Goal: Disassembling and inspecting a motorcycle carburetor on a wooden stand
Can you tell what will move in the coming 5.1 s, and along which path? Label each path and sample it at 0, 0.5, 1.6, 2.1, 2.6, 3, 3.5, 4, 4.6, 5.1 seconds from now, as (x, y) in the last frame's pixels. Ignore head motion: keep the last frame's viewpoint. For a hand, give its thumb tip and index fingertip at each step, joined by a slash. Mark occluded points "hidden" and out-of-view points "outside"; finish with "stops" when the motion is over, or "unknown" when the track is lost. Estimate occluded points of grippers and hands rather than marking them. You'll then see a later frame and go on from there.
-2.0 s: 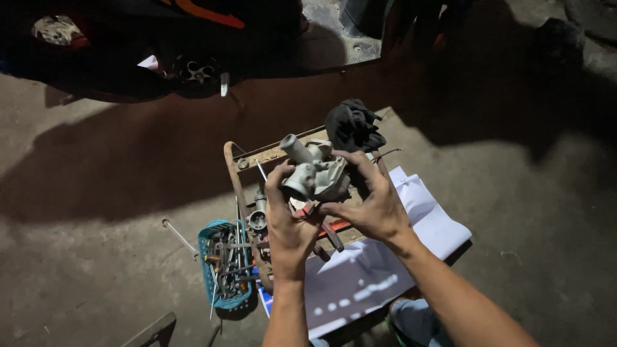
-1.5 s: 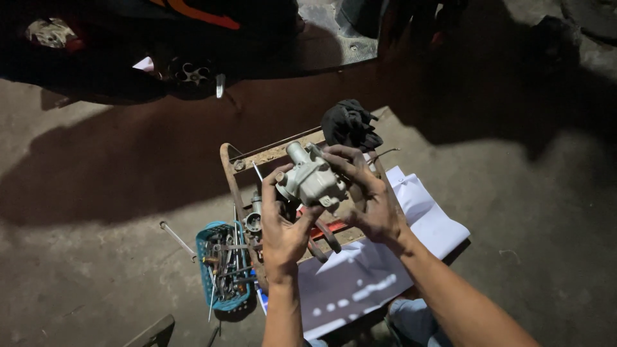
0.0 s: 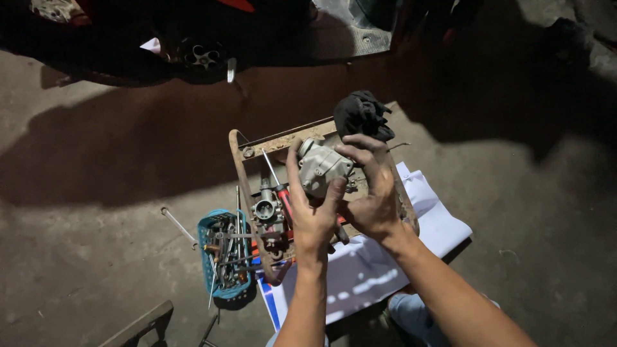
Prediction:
gray metal carburetor body: (313, 160) (316, 159) (317, 162) (309, 178) (310, 177) (319, 181) (319, 179) (319, 177) (319, 176) (314, 174)
light gray carburetor float bowl: (325, 173) (325, 171) (343, 176) (327, 185) (332, 182) (365, 159) (368, 158) (369, 156) (367, 156) (368, 176)
left hand: (347, 180)/(297, 137) (338, 170)/(299, 141) (305, 169)/(279, 134) (279, 168)/(289, 151) (284, 162)/(319, 162) (281, 170)/(309, 166) (312, 175)/(318, 166) (335, 192)/(319, 171) (329, 189)/(313, 168) (293, 172)/(304, 161)
right hand: (325, 177)/(336, 145) (319, 189)/(335, 154) (333, 200)/(335, 152) (313, 207)/(322, 161) (325, 202)/(333, 159) (359, 160)/(353, 157) (376, 149)/(370, 183) (381, 143)/(350, 159) (376, 140)/(350, 169) (352, 161)/(355, 167)

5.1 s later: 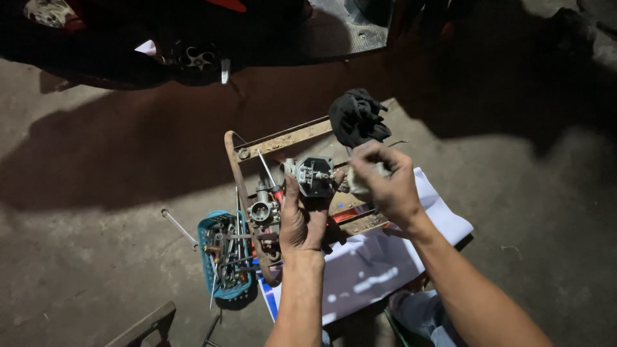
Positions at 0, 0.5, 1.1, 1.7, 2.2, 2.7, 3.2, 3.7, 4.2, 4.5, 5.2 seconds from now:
light gray carburetor float bowl: (365, 178) hidden hidden hidden hidden hidden hidden (363, 171) (370, 156) (357, 148) (328, 178)
left hand: (291, 175)/(302, 164) (303, 177)/(297, 162) (298, 175)/(301, 163) (285, 179)/(302, 171) (285, 176)/(308, 169) (281, 178)/(305, 170) (287, 175)/(311, 167) stops
right hand: (350, 163)/(353, 169) (336, 175)/(337, 172) (332, 176)/(336, 177) (333, 176)/(331, 172) (333, 178)/(336, 178) (333, 176)/(331, 173) (331, 177)/(328, 173) (335, 186)/(348, 148) (390, 139)/(364, 131) (351, 172)/(359, 127) (327, 201)/(330, 154)

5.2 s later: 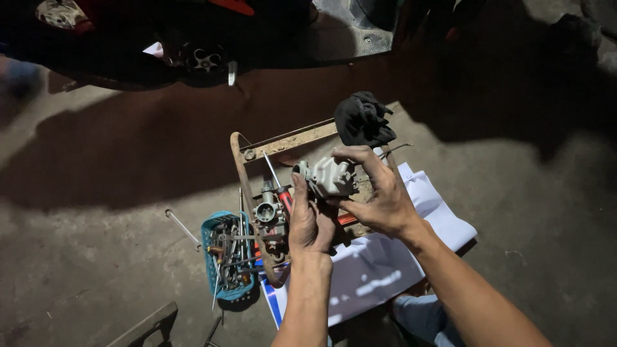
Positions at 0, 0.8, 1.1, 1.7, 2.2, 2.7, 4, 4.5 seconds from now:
gray metal carburetor body: (312, 179) (304, 181) (305, 177) (301, 172) (307, 170) (285, 173) (296, 163) (290, 165)
light gray carburetor float bowl: (333, 177) (322, 182) (322, 178) (314, 175) (319, 175) (298, 174) (322, 176) (311, 173)
left hand: (293, 174)/(317, 165) (296, 173)/(313, 169) (295, 178)/(319, 170) (292, 177)/(307, 172) (321, 183)/(287, 152) (305, 181)/(272, 157) (344, 192)/(310, 151) (341, 189)/(243, 139)
right hand: (331, 200)/(336, 153) (327, 205)/(331, 156) (321, 203)/(331, 156) (320, 201)/(337, 148) (318, 190)/(326, 150) (368, 159)/(366, 150) (378, 151)/(376, 145) (353, 156)/(363, 144)

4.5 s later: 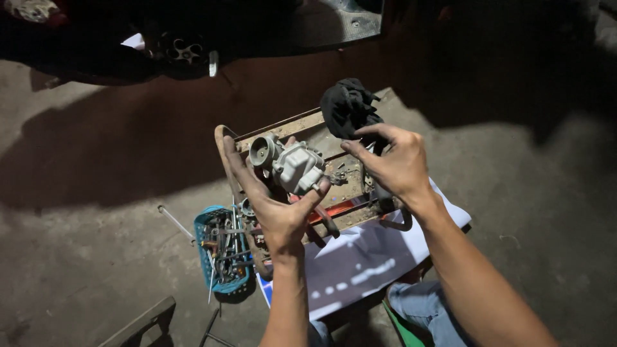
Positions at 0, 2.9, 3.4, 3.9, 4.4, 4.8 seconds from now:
gray metal carburetor body: (278, 161) (278, 153) (283, 158) (287, 183) (290, 184) (279, 174)
light gray carburetor float bowl: (300, 169) (301, 163) (296, 165) (290, 170) (289, 172) (282, 162)
left hand: (333, 184)/(227, 135) (331, 178)/(216, 148) (285, 178)/(267, 140) (265, 161)/(277, 157) (247, 173)/(277, 163) (259, 154)/(260, 158)
right hand: (347, 148)/(357, 134) (514, 245)/(538, 263) (340, 141)/(337, 155) (335, 146)/(331, 160) (313, 170)/(313, 145) (354, 139)/(355, 130)

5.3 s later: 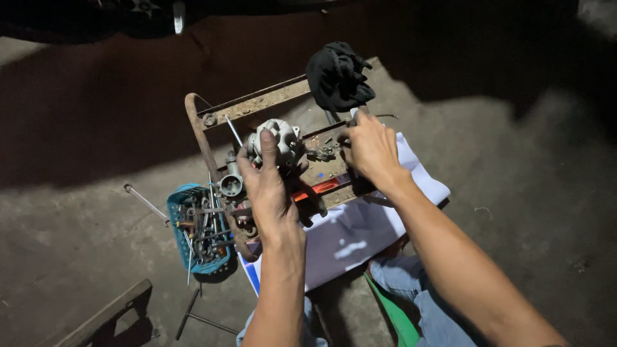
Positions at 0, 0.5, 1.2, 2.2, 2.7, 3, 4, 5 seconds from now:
gray metal carburetor body: (277, 154) (279, 152) (281, 154) (282, 154) (275, 144) (271, 137) stops
small metal screw: hidden hidden hidden (321, 142) (313, 136) (317, 131) (310, 136) (307, 140)
left hand: (263, 135)/(253, 144) (266, 137)/(253, 148) (265, 137)/(258, 144) (240, 134)/(277, 126) (243, 142)/(263, 122) (299, 152)/(255, 127) (319, 161)/(256, 125) (304, 159)/(250, 130)
right hand: (347, 150)/(341, 138) (345, 150)/(340, 148) (339, 149)/(337, 150) (324, 151)/(323, 137) (320, 139)/(315, 128) (321, 134)/(320, 124) (317, 136)/(313, 131) (314, 145)/(311, 131)

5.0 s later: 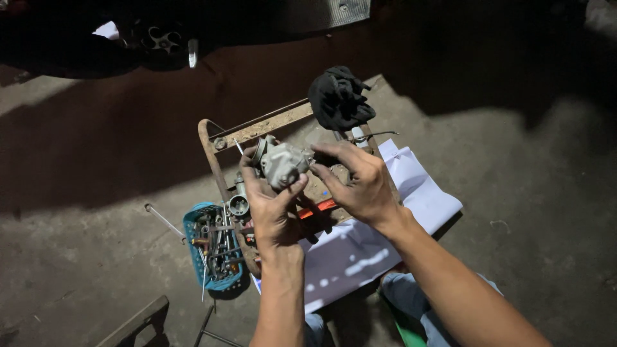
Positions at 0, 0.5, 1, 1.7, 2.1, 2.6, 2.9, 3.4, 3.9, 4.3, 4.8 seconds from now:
left hand: (307, 177)/(257, 150) (310, 175)/(265, 149) (307, 175)/(265, 149) (305, 173)/(263, 148) (308, 173)/(264, 146) (306, 175)/(264, 148) (307, 176)/(265, 149) (306, 177)/(264, 150) (306, 175)/(267, 148) (269, 174)/(267, 151) (276, 172)/(265, 152)

